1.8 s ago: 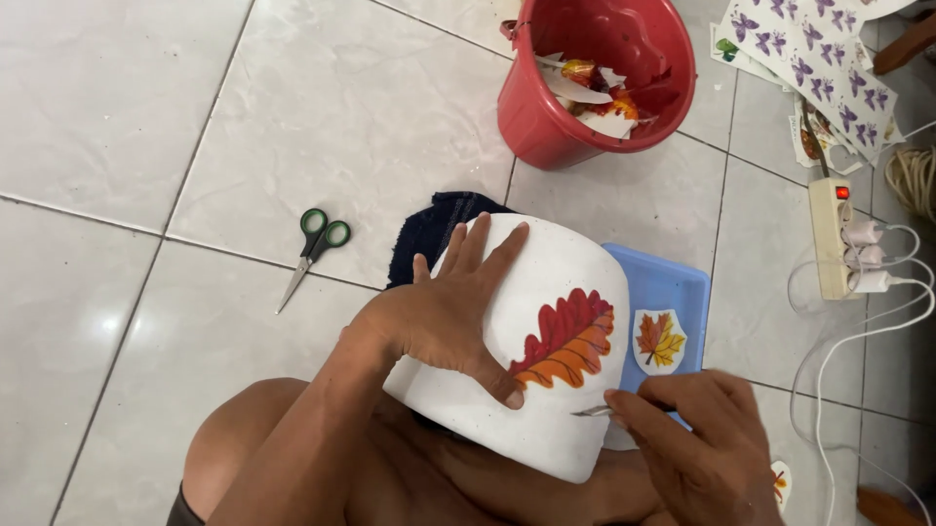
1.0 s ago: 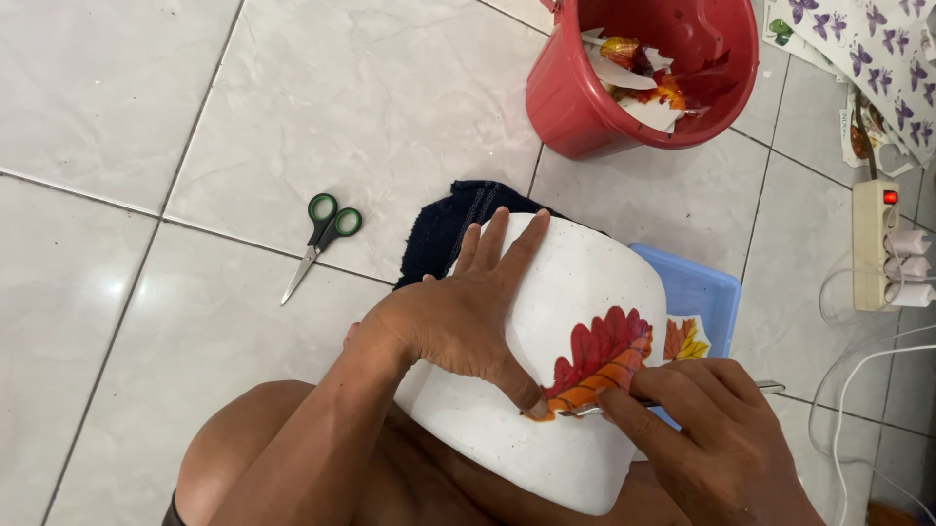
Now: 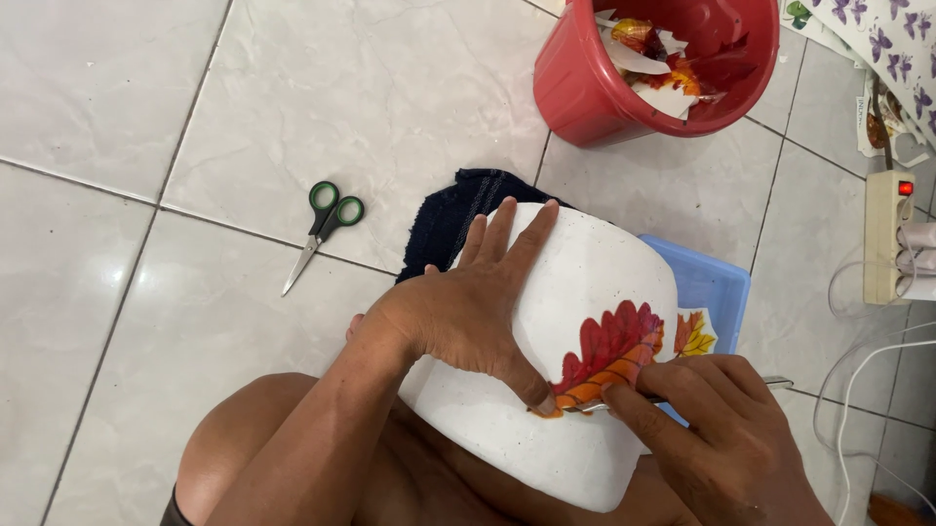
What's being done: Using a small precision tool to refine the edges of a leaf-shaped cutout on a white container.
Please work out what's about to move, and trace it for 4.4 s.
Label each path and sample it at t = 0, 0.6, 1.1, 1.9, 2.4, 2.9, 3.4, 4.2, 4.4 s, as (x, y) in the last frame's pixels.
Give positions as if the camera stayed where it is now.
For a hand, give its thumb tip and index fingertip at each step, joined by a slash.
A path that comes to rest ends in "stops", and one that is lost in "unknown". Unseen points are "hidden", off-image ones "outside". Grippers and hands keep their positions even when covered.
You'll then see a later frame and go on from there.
slim metal craft knife: (665, 397) (668, 402) (614, 419) (614, 432) (620, 431) (627, 427) (630, 426) (639, 423) (637, 421)
right hand: (637, 426)/(616, 395) (637, 431)/(623, 395) (649, 445)/(632, 421) (640, 463)/(635, 444) (649, 466)/(641, 441) (658, 455)/(645, 430) (660, 450)/(647, 428) (679, 452)/(661, 416) (682, 449)/(656, 402)

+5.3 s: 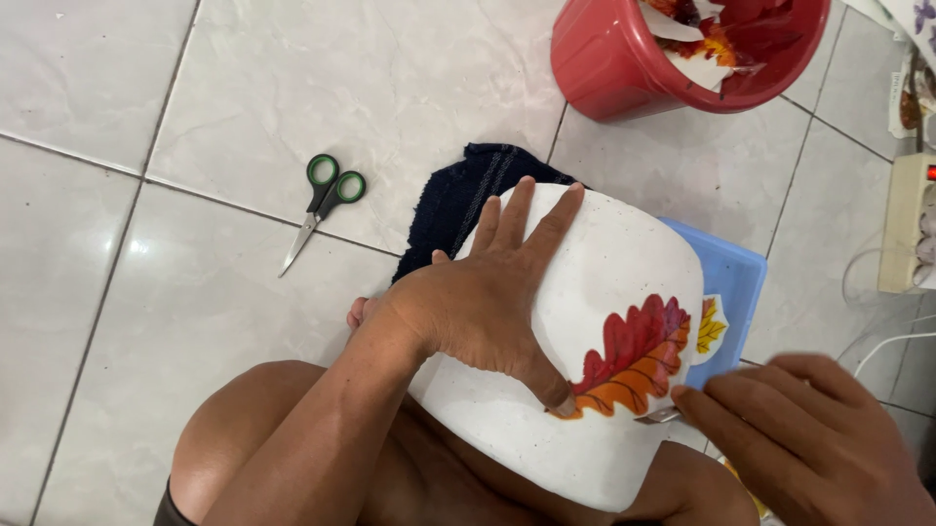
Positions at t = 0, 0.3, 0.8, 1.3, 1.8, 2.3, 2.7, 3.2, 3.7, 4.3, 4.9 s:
slim metal craft knife: (665, 416) (651, 464) (633, 448) (632, 446) (629, 446) (628, 453) (650, 430) (647, 417) (648, 417) stops
right hand: (709, 440)/(689, 400) (652, 483)/(662, 465) (631, 469)/(639, 455) (629, 465)/(639, 454) (626, 467)/(638, 457) (625, 478)/(636, 470) (668, 459)/(670, 438) (668, 446)/(666, 426) stops

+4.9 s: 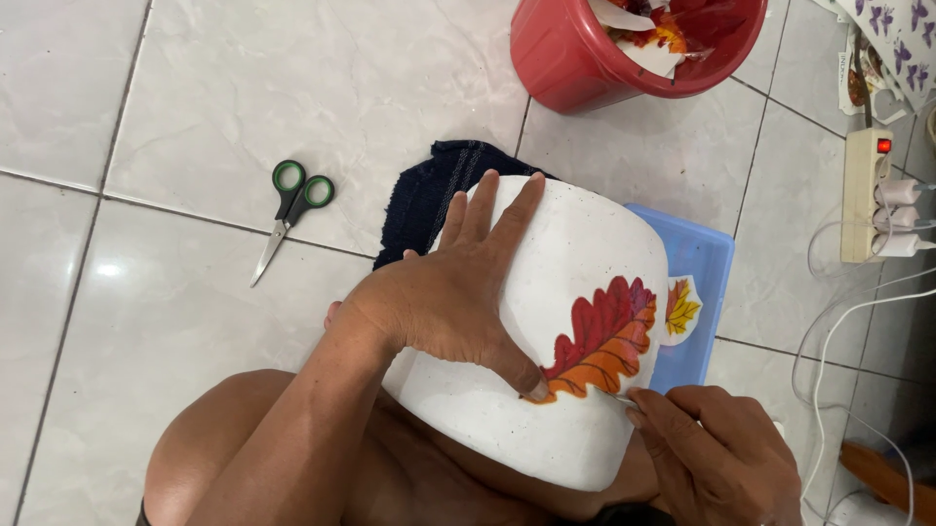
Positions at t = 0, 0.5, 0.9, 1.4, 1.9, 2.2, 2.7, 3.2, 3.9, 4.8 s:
slim metal craft knife: (626, 400) (629, 409) (632, 411) (634, 409) (638, 407) (640, 407) (648, 403) (647, 390) (691, 358) (686, 399)
right hand: (641, 423)/(642, 404) (640, 430)/(638, 412) (643, 436)/(644, 415) (649, 432)/(648, 412) (654, 432)/(652, 410) (660, 426)/(656, 405) (669, 418)/(661, 398) (685, 398)/(663, 377) (681, 389)/(665, 360) (689, 417)/(689, 394)

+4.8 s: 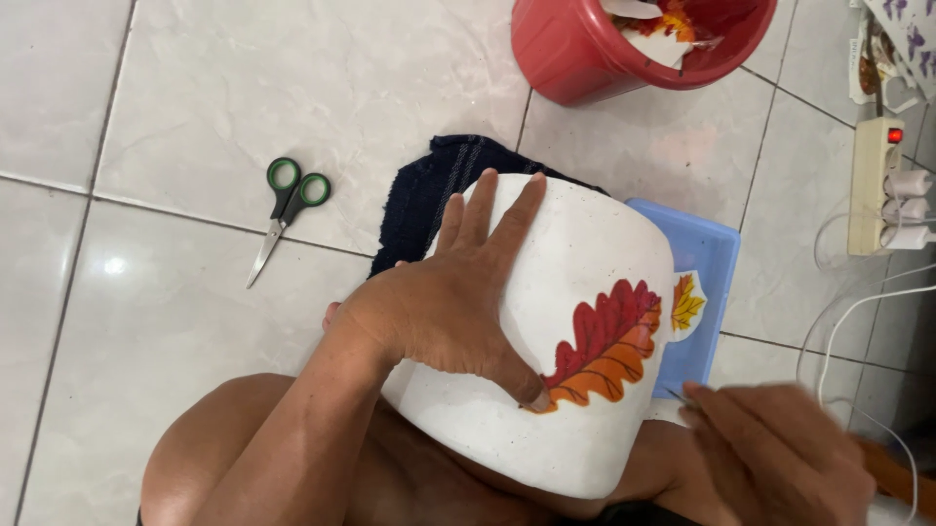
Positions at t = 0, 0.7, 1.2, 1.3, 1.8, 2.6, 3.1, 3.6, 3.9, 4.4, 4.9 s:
white pot with leaf decal: (534, 335) (545, 335) (543, 335) (543, 336) (540, 335) (539, 334) (537, 333) (538, 333) (539, 335) (560, 333) (523, 316)
slim metal craft knife: (686, 400) (645, 425) (645, 423) (645, 422) (645, 421) (645, 424) (644, 431) (640, 434) (666, 471) (536, 480) (593, 419)
left hand: (529, 414)/(531, 184) (535, 412)/(532, 184) (538, 414)/(533, 184) (537, 414)/(532, 183) (537, 415)/(532, 184) (536, 412)/(533, 182) (539, 411)/(532, 183) (538, 412)/(533, 181) (539, 413)/(534, 185) (559, 289)/(549, 137) (528, 380)/(553, 220)
right hand: (689, 419)/(689, 396) (645, 442)/(649, 426) (644, 440)/(648, 425) (645, 440)/(647, 425) (643, 440)/(647, 425) (642, 443)/(648, 430) (641, 445)/(646, 439) (636, 458)/(647, 445) (672, 455)/(660, 441) (550, 471)/(544, 451) (587, 427)/(597, 425)

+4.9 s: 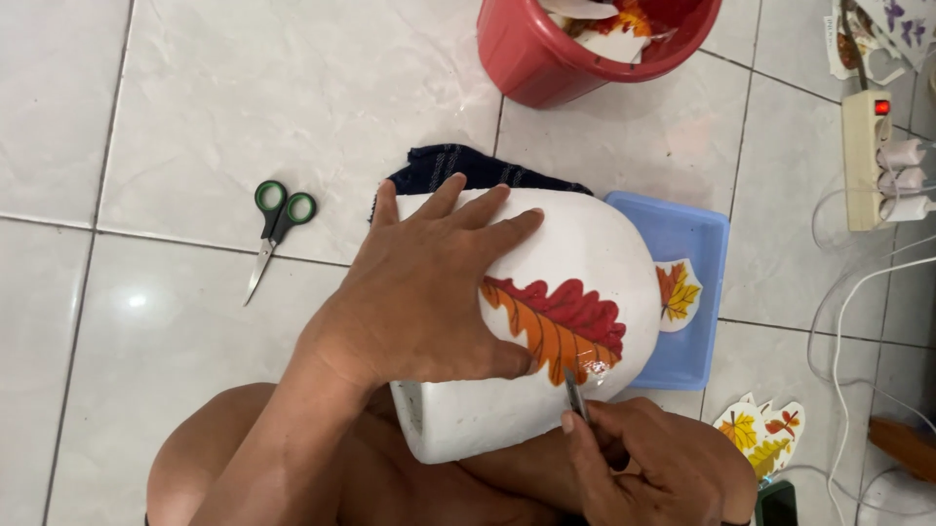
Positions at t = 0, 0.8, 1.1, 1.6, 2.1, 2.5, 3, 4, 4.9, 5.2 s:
slim metal craft knife: (581, 411) (568, 406) (568, 407) (569, 406) (566, 415) (567, 422) (583, 433) (608, 406) (653, 372) (669, 340)
left hand: (516, 376)/(533, 223) (522, 381)/(525, 211) (521, 382)/(525, 212) (526, 384)/(527, 211) (525, 384)/(526, 209) (522, 384)/(527, 209) (521, 381)/(528, 209) (525, 383)/(534, 209) (538, 392)/(488, 187) (596, 334)/(597, 187)
right hand: (575, 419)/(584, 417) (566, 409)/(577, 420) (568, 412)/(578, 419) (567, 412)/(578, 426) (556, 427)/(566, 445) (556, 433)/(567, 448) (578, 431)/(584, 423) (621, 425)/(621, 403) (654, 350)/(651, 348) (662, 358)/(662, 360)

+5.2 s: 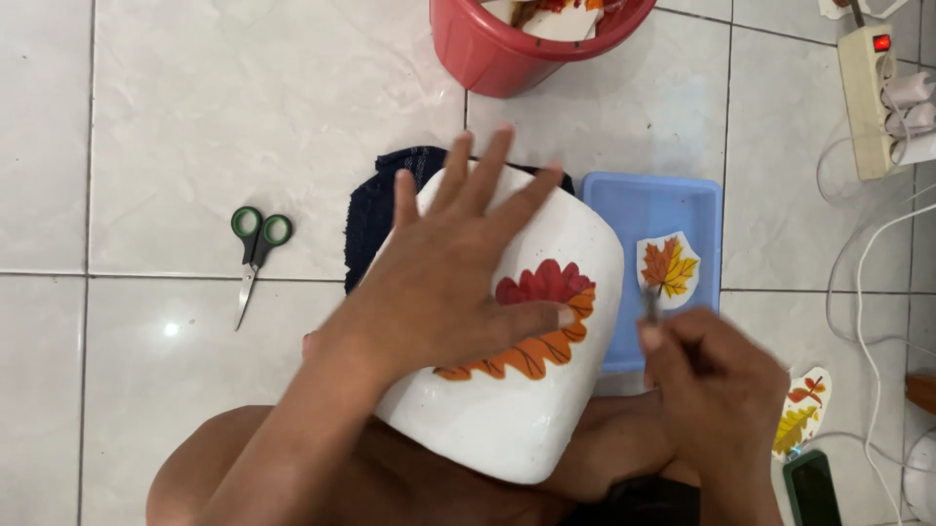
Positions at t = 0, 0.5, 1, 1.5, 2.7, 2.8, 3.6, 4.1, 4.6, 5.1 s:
white pot with leaf decal: (487, 321) (494, 320) (488, 315) (487, 316) (483, 317) (488, 322) (483, 335) (480, 311) (468, 294) (475, 284)
slim metal craft knife: (651, 321) (602, 389) (597, 384) (598, 384) (628, 451) (678, 380) (628, 431) (562, 419) (576, 396) (559, 381)
left hand: (563, 325)/(547, 175) (568, 329)/(546, 178) (567, 329)/(544, 177) (568, 329)/(543, 176) (580, 331)/(540, 167) (586, 306)/(528, 151) (439, 219)/(402, 128) (523, 289)/(518, 189) (510, 328)/(516, 192) (524, 309)/(522, 162)
right hand: (645, 341)/(645, 343) (600, 397)/(605, 403) (595, 395)/(602, 397) (596, 398)/(605, 399) (641, 404)/(642, 408) (681, 345)/(674, 338) (640, 377)/(627, 389) (554, 437)/(562, 426) (560, 413)/(583, 416) (548, 398)/(563, 406)

